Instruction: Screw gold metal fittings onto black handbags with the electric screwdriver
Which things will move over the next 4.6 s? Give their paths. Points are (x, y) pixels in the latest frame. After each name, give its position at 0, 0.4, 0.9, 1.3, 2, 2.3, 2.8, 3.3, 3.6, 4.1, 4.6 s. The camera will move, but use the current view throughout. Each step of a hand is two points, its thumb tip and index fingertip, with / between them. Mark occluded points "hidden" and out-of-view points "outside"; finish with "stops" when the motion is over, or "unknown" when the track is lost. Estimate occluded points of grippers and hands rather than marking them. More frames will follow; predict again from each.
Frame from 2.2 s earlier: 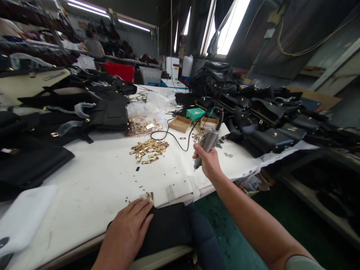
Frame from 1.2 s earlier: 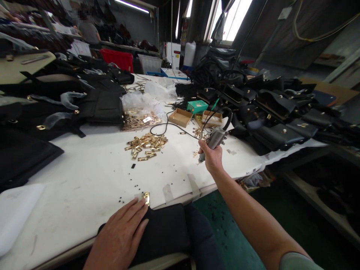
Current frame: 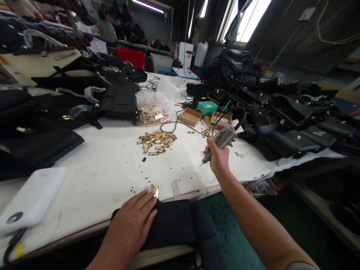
grey electric screwdriver: (220, 143) (214, 142) (199, 152) (173, 166) (172, 167) (172, 167) (174, 167) (174, 164) (172, 164) (166, 168) (158, 172)
black handbag: (168, 229) (166, 234) (163, 244) (155, 261) stops
left hand: (155, 210)/(158, 197) (153, 210)/(158, 198) (156, 212)/(159, 200) (159, 210)/(159, 203) (156, 208)/(159, 202) (157, 208)/(159, 202) (158, 211)/(159, 202) (156, 220)/(158, 207) stops
right hand: (209, 138)/(209, 144) (202, 138)/(204, 144) (189, 144)/(193, 151) (161, 161)/(168, 169) (158, 165)/(166, 172) (157, 166)/(165, 174) (158, 166)/(165, 173) (157, 163)/(162, 168) (156, 164)/(160, 170) (146, 174)/(151, 179) (139, 184)/(146, 191)

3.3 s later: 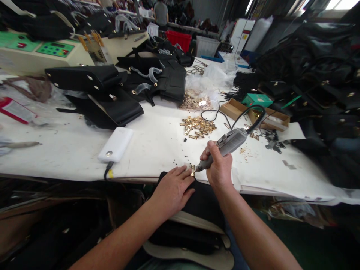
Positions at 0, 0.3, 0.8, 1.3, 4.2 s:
grey electric screwdriver: (224, 148) (221, 148) (215, 149) (208, 150) (202, 154)
right hand: (209, 142)/(209, 149) (206, 143)/(206, 150) (197, 149)/(198, 155) (189, 155)/(194, 164) (230, 166)/(225, 171)

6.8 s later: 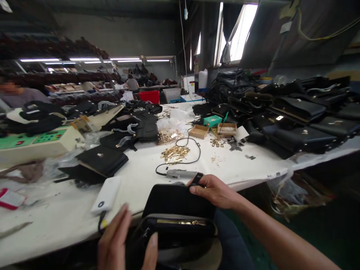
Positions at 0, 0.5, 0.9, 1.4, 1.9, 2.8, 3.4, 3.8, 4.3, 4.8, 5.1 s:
black handbag: (177, 221) (167, 235) (168, 221) (169, 215) (170, 214) (169, 202) (167, 199) (168, 207) (172, 215) (170, 217) (170, 221)
gold metal fitting: hidden hidden hidden hidden hidden hidden hidden hidden (180, 158) (173, 178) (172, 185)
right hand: (192, 191)/(190, 197) (177, 207)/(179, 209) (178, 193)/(180, 190) (178, 198)/(179, 199) (184, 195)/(182, 189) (218, 197)/(213, 196) (182, 161)/(180, 162) (181, 160)/(181, 163) (181, 160)/(181, 160) (174, 178)/(174, 177) (172, 183)/(171, 187)

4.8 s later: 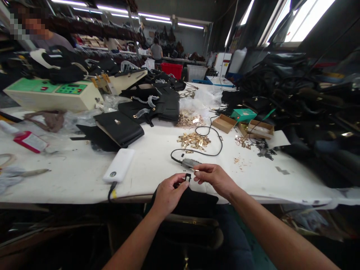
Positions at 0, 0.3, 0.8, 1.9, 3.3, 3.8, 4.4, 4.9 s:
black handbag: (188, 221) (189, 225) (187, 226) (186, 221) (186, 225) (187, 226) (187, 225) (187, 230)
gold metal fitting: (193, 171) (190, 178) (188, 179) (187, 177) (187, 181) stops
left hand: (187, 183)/(188, 176) (186, 182)/(188, 177) (187, 180)/(188, 176) (186, 176)/(188, 179) (185, 188)/(186, 192) stops
right hand: (196, 172)/(193, 169) (191, 176)/(188, 179) (191, 177)/(186, 177) (190, 176)/(185, 179) (191, 187)/(185, 176) stops

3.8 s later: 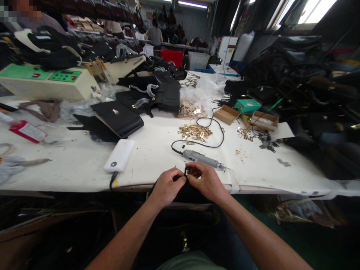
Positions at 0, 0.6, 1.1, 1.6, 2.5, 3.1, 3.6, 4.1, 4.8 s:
black handbag: (187, 214) (187, 213) (187, 218) (187, 226) (194, 228) (194, 223) (196, 220) (197, 204) hidden
gold metal fitting: (187, 172) (188, 172) (188, 173) (191, 181) (189, 184) (189, 180) (189, 178) (190, 175) hidden
left hand: (185, 178)/(185, 183) (185, 177)/(186, 182) (186, 178)/(186, 183) (189, 190)/(189, 196) (186, 191)/(188, 192) (186, 193)/(189, 189) (188, 188)/(191, 186) (185, 185)/(191, 183) unknown
right hand: (190, 177)/(185, 167) (194, 177)/(186, 166) (193, 178)/(184, 165) (193, 181)/(189, 179) (190, 180)/(187, 178) (190, 175)/(185, 174) (191, 173)/(188, 175) (199, 163)/(198, 156) (211, 135)/(210, 136)

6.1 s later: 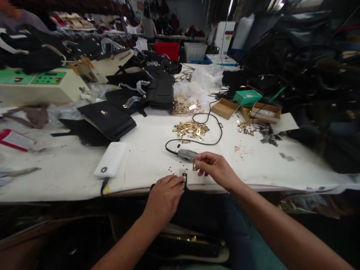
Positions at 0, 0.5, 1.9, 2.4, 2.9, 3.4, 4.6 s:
grey electric screwdriver: (191, 157) (191, 157) (191, 157) (191, 157) (191, 157) (199, 152) (264, 136)
black handbag: (192, 225) (191, 228) (191, 223) (192, 223) (191, 223) (195, 206) (196, 212)
thin gold backing plate: (195, 164) (185, 179) (184, 178) (184, 177) stops
right hand: (198, 162)/(196, 159) (184, 175)/(185, 175) (187, 175)/(184, 178) (188, 176)/(186, 177) (188, 175)/(186, 176) (199, 156)/(199, 151) (251, 129)/(251, 137)

